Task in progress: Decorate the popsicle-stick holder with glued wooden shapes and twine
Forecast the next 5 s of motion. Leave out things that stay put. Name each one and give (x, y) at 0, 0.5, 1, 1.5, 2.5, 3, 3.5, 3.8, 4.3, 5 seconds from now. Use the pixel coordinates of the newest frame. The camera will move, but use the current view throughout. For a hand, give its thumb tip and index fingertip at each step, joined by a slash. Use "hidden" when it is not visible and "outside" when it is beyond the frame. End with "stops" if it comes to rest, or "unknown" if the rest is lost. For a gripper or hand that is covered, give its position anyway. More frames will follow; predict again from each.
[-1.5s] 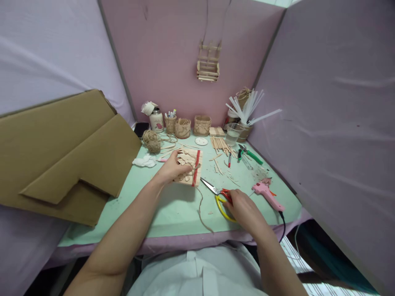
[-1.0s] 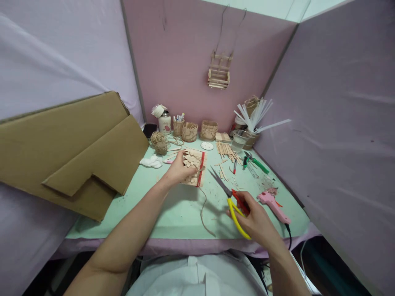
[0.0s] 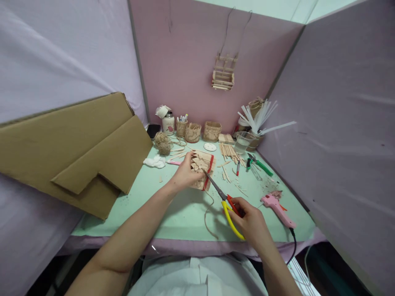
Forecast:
popsicle-stick holder with red stripe: (201, 170) (198, 169) (195, 166) (189, 160) (198, 192) (204, 191) (205, 192) (205, 192) (203, 192) (201, 193)
red and yellow scissors: (227, 202) (234, 201) (228, 194) (231, 199) stops
pink hot glue gun: (276, 206) (276, 206) (276, 206) (276, 206) (277, 204) (275, 203) (280, 194) (271, 192) (238, 184) (230, 183)
left hand: (204, 173)/(199, 153) (202, 171)/(196, 153) (201, 168)/(192, 152) (191, 153)/(183, 148) (205, 182)/(203, 177) (206, 192)/(203, 194) (204, 187)/(204, 194) (202, 184)/(202, 191) (199, 184)/(199, 190) (199, 183)/(201, 188)
right hand: (227, 209)/(228, 206) (232, 205)/(236, 205) (228, 194)/(226, 191) (235, 156)/(236, 158) (268, 213)/(277, 212) (270, 210)/(279, 212) (279, 201)/(278, 202) (270, 199)/(264, 209) (244, 191)/(241, 202) (238, 188)/(235, 201)

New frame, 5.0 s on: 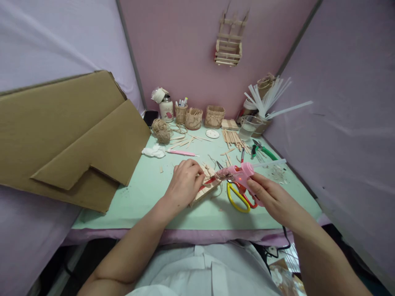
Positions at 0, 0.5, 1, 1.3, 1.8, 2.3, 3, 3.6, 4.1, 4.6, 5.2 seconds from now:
pink hot glue gun: (241, 175) (240, 175) (240, 175) (241, 173) (236, 178) (234, 178) (234, 177) (280, 181) (275, 194) (278, 199) (278, 199)
right hand: (246, 179)/(242, 192) (246, 178)/(243, 191) (246, 179)/(244, 190) (247, 179)/(245, 189) (243, 183)/(239, 195) (239, 183)/(237, 195) (239, 183)/(239, 195) (281, 191)/(278, 189) (273, 196)/(280, 199) (238, 187)/(227, 179) (219, 182)/(210, 177)

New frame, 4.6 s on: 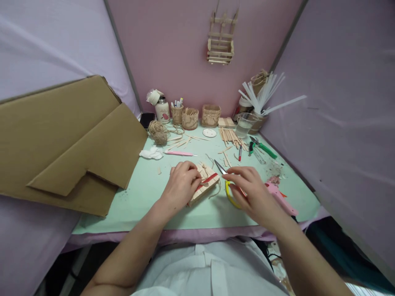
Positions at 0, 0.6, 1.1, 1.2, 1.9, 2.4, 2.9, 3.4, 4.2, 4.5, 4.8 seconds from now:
popsicle-stick holder with red stripe: (202, 181) (201, 183) (200, 183) (200, 183) (197, 184) (195, 183) (197, 182) (207, 147) (210, 148) stops
left hand: (200, 177)/(201, 182) (200, 177)/(202, 182) (200, 178)/(202, 181) (200, 178)/(202, 181) (193, 176)/(200, 178) (188, 173)/(194, 170) (185, 196)/(175, 177) (196, 160)/(178, 127) (205, 162)/(197, 136) stops
right hand: (235, 184)/(223, 178) (216, 181)/(207, 176) (214, 182)/(206, 179) (212, 183)/(204, 180) (209, 184)/(201, 180) (208, 186)/(201, 183) (216, 182)/(212, 170) (224, 162)/(228, 147) (224, 160)/(228, 153) stops

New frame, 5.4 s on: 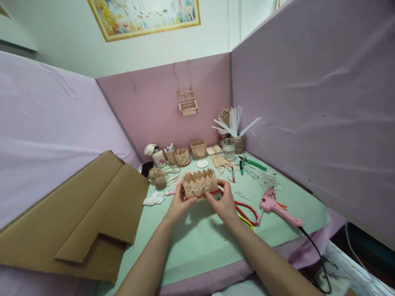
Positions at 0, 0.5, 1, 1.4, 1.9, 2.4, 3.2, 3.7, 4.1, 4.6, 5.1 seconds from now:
popsicle-stick holder with red stripe: (200, 183) (201, 184) (201, 184) (200, 184) (169, 176) (166, 175) (140, 174) (142, 174) (164, 173) (190, 181) (195, 170)
cut length of twine: hidden hidden hidden hidden (201, 193) (195, 205) (168, 242) (186, 225) (191, 237) stops
left hand: (197, 197)/(188, 176) (197, 198)/(189, 177) (198, 197)/(189, 178) (195, 193)/(189, 181) (168, 183)/(165, 180) (166, 183)/(161, 182) (147, 184)/(130, 184) (149, 183)/(138, 181) (166, 184)/(158, 177) (184, 195)/(180, 179) (189, 174)/(198, 177)
right hand: (209, 191)/(216, 182) (214, 189)/(217, 184) (211, 191)/(217, 183) (206, 194)/(216, 180) (224, 191)/(219, 196) (208, 198)/(204, 197) (173, 257)/(162, 252) (191, 218)/(191, 220) (190, 215)/(190, 213) (195, 181)/(194, 165) (198, 171)/(202, 161)

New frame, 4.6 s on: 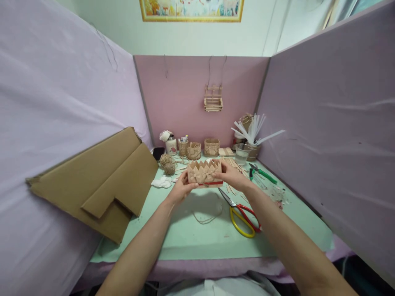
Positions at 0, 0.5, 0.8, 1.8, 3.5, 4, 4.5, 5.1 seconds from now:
popsicle-stick holder with red stripe: (205, 173) (211, 164) (216, 162) (259, 147) (210, 139) (212, 131) stops
left hand: (198, 184)/(194, 168) (205, 166)/(212, 171) (215, 168)/(219, 179) (184, 179)/(182, 176) (207, 183)/(197, 172) (205, 185)/(199, 174) stops
right hand: (212, 173)/(211, 159) (215, 165)/(219, 157) (219, 165)/(225, 157) (265, 144)/(264, 146) (215, 146)/(209, 137) (214, 135)/(210, 128) (214, 138)/(210, 129) (215, 138)/(210, 125)

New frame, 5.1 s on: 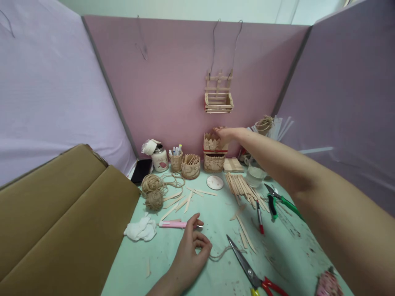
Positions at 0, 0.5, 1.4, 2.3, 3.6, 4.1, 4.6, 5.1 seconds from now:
red and yellow scissors: (257, 284) (257, 284) (260, 283) (260, 251) (212, 242) (212, 241) (214, 239) (303, 205)
cut length of twine: (218, 257) (218, 257) (218, 257) (169, 227) (156, 195) (158, 178) hidden hidden
ball of jute twine: (152, 192) (152, 192) (152, 192) (152, 192) (153, 191) (154, 176) (153, 182) (154, 184)
left hand: (209, 242)/(199, 215) (209, 241)/(209, 229) (211, 256)/(207, 242) (164, 219)/(162, 217) (165, 201)/(158, 191) (165, 186)/(160, 173) (164, 184)/(159, 178) (167, 204)/(169, 201)
right hand: (219, 150)/(212, 130) (233, 150)/(228, 150) outside outside/(277, 280) (230, 275)/(226, 258) (229, 275)/(224, 252) (233, 279)/(227, 260) (358, 229)/(338, 222)

